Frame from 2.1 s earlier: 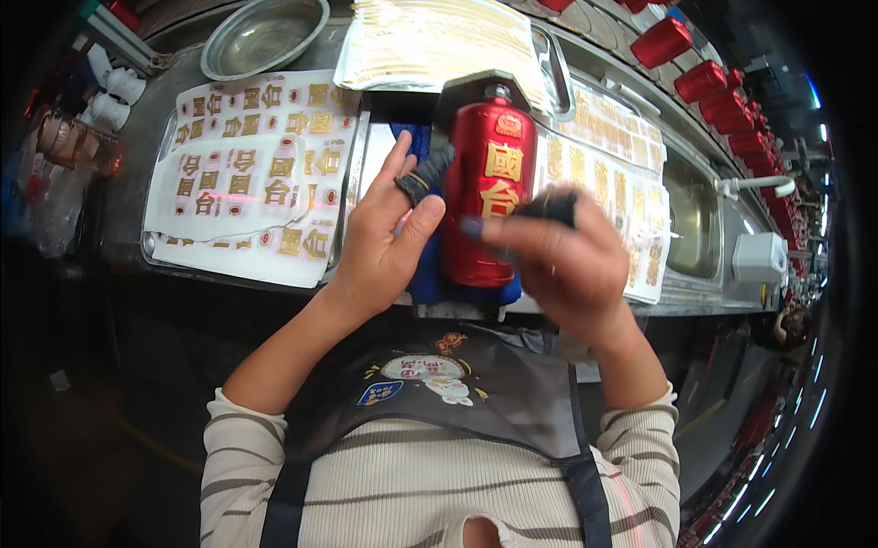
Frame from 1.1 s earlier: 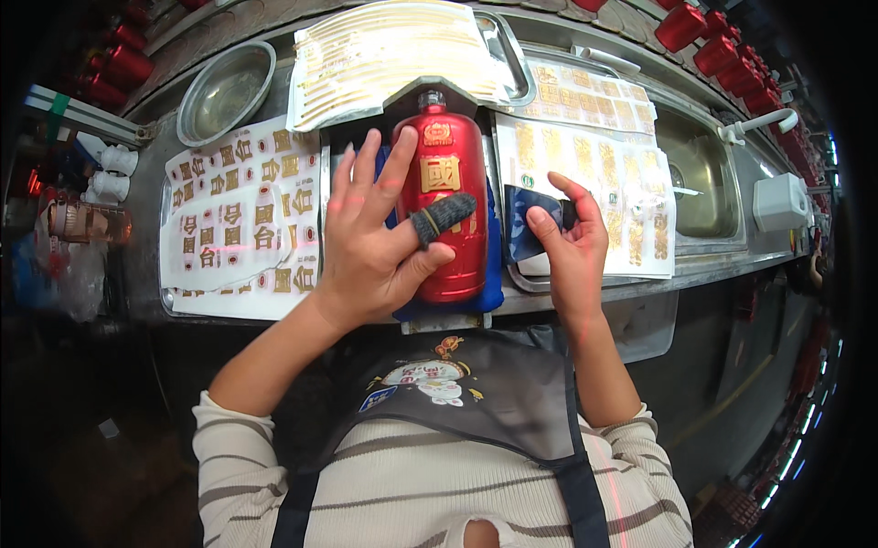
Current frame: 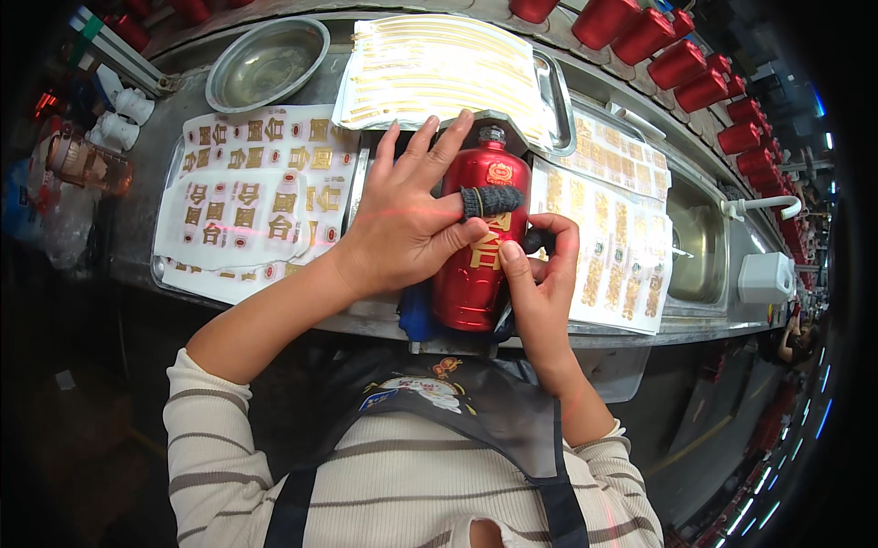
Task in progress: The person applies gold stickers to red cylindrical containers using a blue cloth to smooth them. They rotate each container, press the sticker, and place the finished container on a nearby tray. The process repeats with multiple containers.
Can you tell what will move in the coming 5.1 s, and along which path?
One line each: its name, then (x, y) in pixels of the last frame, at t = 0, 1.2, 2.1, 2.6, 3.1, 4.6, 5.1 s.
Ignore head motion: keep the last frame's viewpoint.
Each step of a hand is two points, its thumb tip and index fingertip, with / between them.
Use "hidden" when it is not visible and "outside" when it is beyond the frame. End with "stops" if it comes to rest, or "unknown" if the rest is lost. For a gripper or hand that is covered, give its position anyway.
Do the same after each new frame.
blue cloth-covered scraper: (508, 318) (551, 245) (547, 252) (649, 331) (699, 316) (559, 335) (559, 336)
gold dragon sticker with green emblem: (657, 271) (657, 271) (657, 271) (649, 265) (678, 260) (475, 283) (475, 284)
left hand: (480, 232)/(482, 194) (473, 300)/(473, 275) (449, 249)/(431, 194) (395, 222)/(398, 196) (388, 178)/(398, 133) (418, 268)/(412, 259) (420, 267)/(415, 261)
right hand: (505, 243)/(533, 217) (556, 243)/(558, 206) (541, 250)/(559, 227) (648, 290)/(651, 294) (700, 273)/(701, 277) (523, 278)/(527, 281) (523, 279)/(527, 282)

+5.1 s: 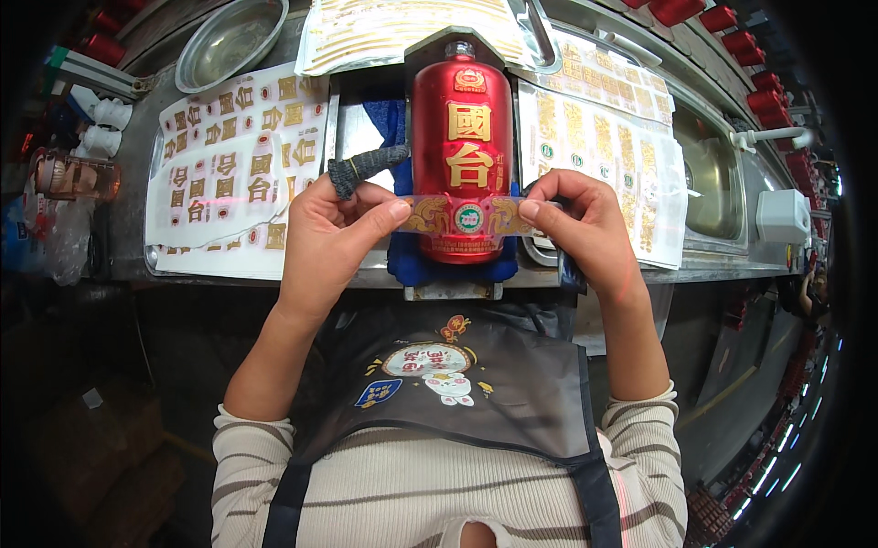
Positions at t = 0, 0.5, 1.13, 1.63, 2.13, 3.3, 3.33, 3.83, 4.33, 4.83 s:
left hand: (402, 203)/(395, 198) (403, 201)/(396, 197) (404, 201)/(396, 197) (414, 195)/(398, 137) (430, 201)/(406, 136) (381, 200)/(366, 164) (381, 199)/(366, 165) (431, 208)/(407, 136) (467, 214)/(422, 136) (463, 210)/(421, 139)
right hand: (522, 208)/(527, 212) (521, 208)/(527, 214) (517, 207)/(522, 213) (520, 199)/(527, 177) (492, 204)/(512, 170) (466, 215)/(515, 174) (466, 215)/(515, 174) (496, 203)/(515, 169) (476, 217)/(511, 172) (475, 213)/(509, 172)

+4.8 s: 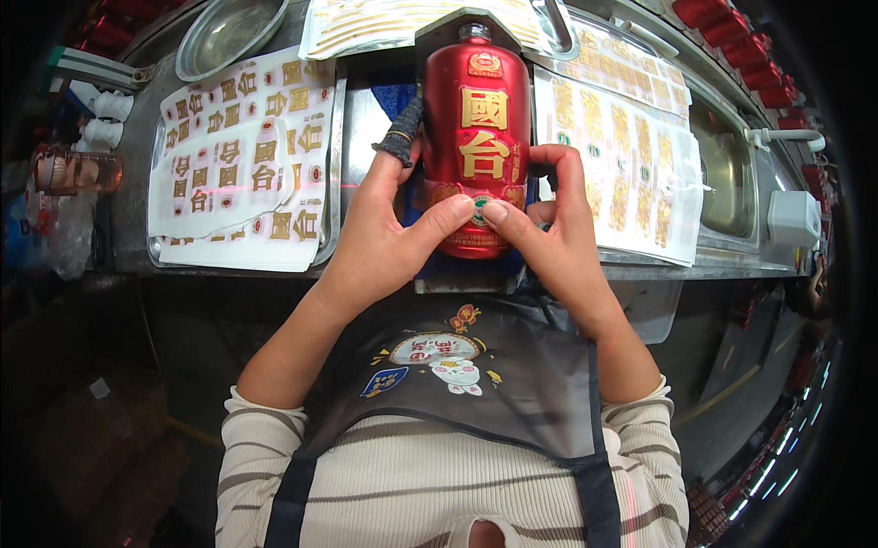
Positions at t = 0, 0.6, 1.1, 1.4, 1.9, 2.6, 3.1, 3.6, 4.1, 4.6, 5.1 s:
red bottle with gold characters: (476, 148) (473, 147) (481, 143) (478, 143) (479, 145) (473, 145) (464, 142) (477, 143) (479, 145) (492, 129) (490, 134)
blue cloth-covered scraper: hidden hidden (563, 286) (551, 290) (555, 263) (559, 226) (534, 223) (570, 227) (553, 229) (462, 204) (546, 210)
gold dragon sticker with green emblem: (480, 210) (480, 205) (494, 197) (494, 197) (486, 201) (474, 206) (447, 206) (492, 203) (492, 201) (512, 185) (501, 193)
left hand: (477, 202)/(434, 127) (471, 219)/(430, 130) (424, 196)/(420, 146) (454, 220)/(427, 131) (454, 222)/(426, 135) (457, 230)/(417, 136) (471, 257)/(429, 146) (462, 246)/(427, 138) (468, 189)/(447, 154) (431, 167)/(445, 138) (469, 172)/(450, 172)
right hand: (490, 204)/(524, 161) (515, 201)/(526, 152) (531, 213)/(530, 158) (512, 224)/(526, 159) (509, 227)/(530, 155) (549, 209)/(561, 194) (539, 205)/(547, 188) (567, 208)/(590, 181) (535, 230)/(565, 206) (460, 248)/(435, 220) (546, 223)/(525, 189)

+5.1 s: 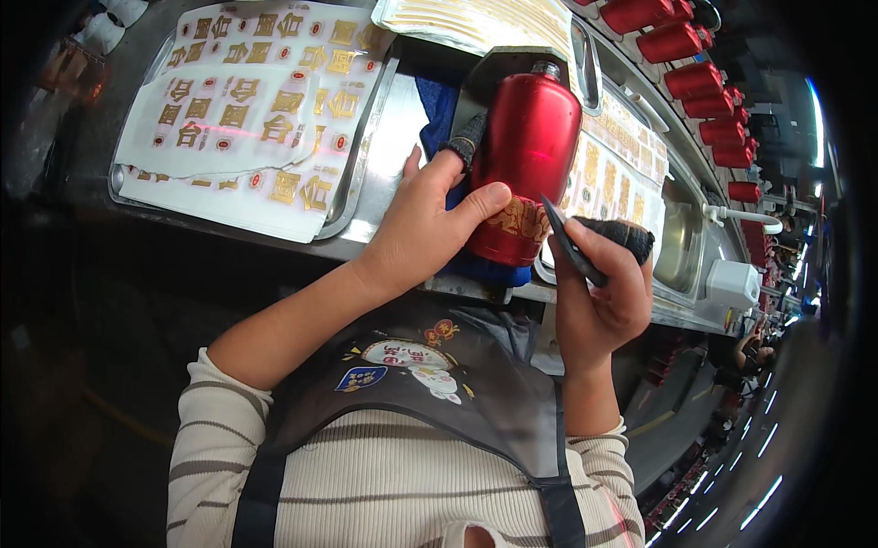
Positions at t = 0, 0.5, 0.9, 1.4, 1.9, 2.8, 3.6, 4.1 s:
red bottle with gold characters: (525, 164) (528, 165) (525, 158) (523, 161) (496, 157) (488, 159) (472, 152) (472, 152)
blue cloth-covered scraper: (572, 244) (557, 250) (599, 225) (548, 251) (536, 244) (537, 246) (632, 95) hidden
gold dragon sticker with green emblem: (519, 218) (530, 215) (510, 205) (495, 209) (482, 212) (463, 212) (472, 214) (472, 214)
left hand: (505, 192)/(475, 186) (516, 202)/(491, 161) (519, 271)/(531, 215) (498, 252)/(538, 188) (458, 249)/(475, 148) (481, 258)/(462, 162) outside outside
right hand: (561, 254)/(569, 223) (554, 271)/(555, 239) (591, 224)/(617, 207) (542, 269)/(553, 251) (534, 233)/(556, 212) (545, 231)/(555, 221) (628, 27)/(628, 32) outside

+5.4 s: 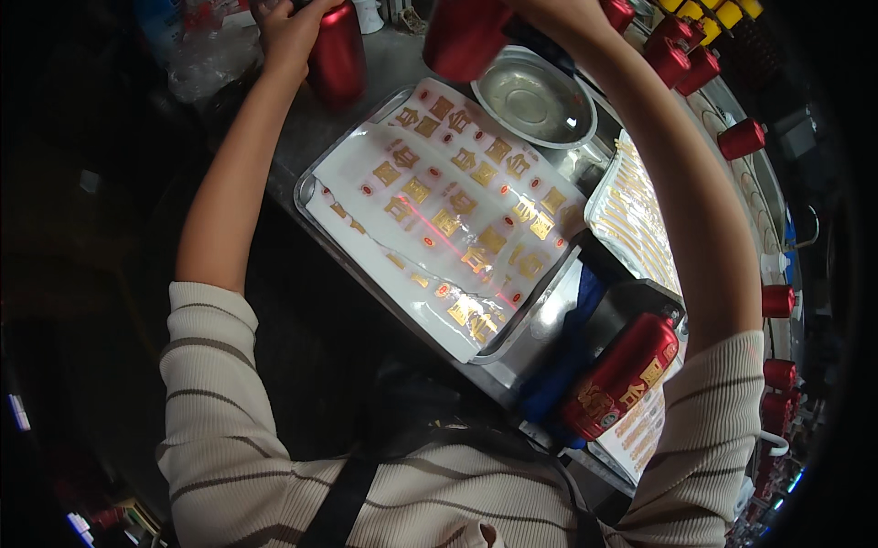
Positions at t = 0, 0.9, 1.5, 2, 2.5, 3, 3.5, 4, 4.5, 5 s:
red bottle with gold characters: (623, 374) (623, 374) (620, 357) (631, 363) (631, 363) (631, 363) (631, 363) (623, 350) stops
blue cloth-covered scraper: (542, 44) (718, 287) (593, 452) (639, 448) (646, 433) (727, 288) (666, 447) (628, 452) (593, 454) (594, 453)
gold dragon sticker with green emblem: (601, 414) (601, 414) (604, 401) (628, 405) (628, 405) (628, 405) (628, 405) (614, 386) stops
thin gold strip sticker: hidden hidden hidden (653, 168) (657, 172) (658, 270) (625, 421) (586, 406) stops
plain red bottle: (464, 34) (426, 30) stops
left hand: outside (431, 253)/(435, 191) (574, 406)/(627, 350) (590, 115)/(572, 92) (612, 133)/(603, 116) (752, 229)/(753, 216) (628, 410)/(652, 374) (574, 392)/(575, 378) (580, 395)/(596, 334) (582, 397)/(598, 338)
right hand: outside (727, 191)/(708, 147) (601, 412)/(633, 370) (653, 400)/(667, 372) (656, 388)/(667, 364) (738, 245)/(751, 209) (644, 444)/(646, 445) (602, 420)/(604, 426) stops

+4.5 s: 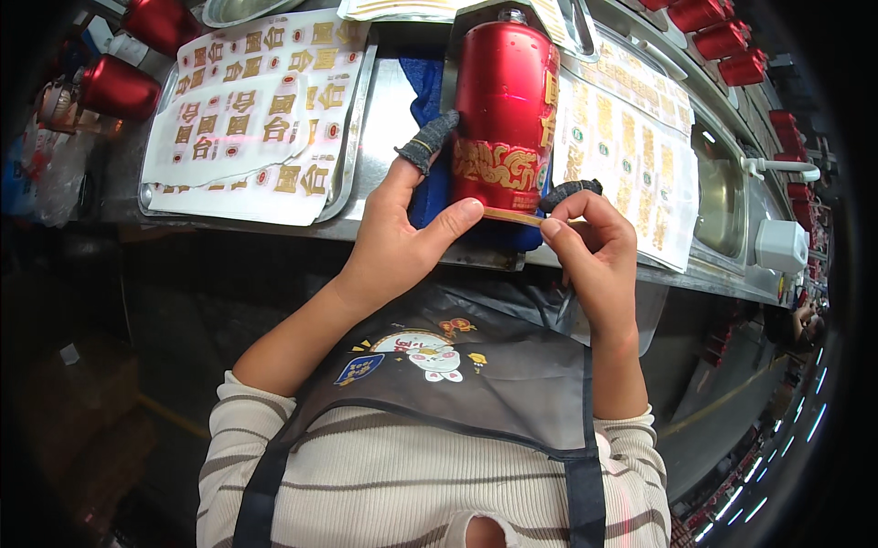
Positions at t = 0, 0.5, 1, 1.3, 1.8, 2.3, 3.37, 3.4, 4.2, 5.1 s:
blue cloth-covered scraper: (565, 281) (564, 280) (567, 284) (570, 284) hidden hidden (555, 298) (555, 298) (564, 302) (568, 311)
thin gold strip sticker: (512, 216) (516, 221) (517, 222) (530, 225) (527, 221) (539, 215) (519, 210) (520, 210) (499, 213) (499, 218)
left hand: (477, 207)/(450, 125) (480, 209)/(454, 127) (482, 208)/(457, 129) (504, 227)/(463, 142) (490, 215)/(465, 148) (478, 267)/(462, 242) (456, 262)/(471, 225) (456, 260)/(472, 224) (445, 255)/(432, 216) (464, 236)/(457, 179)

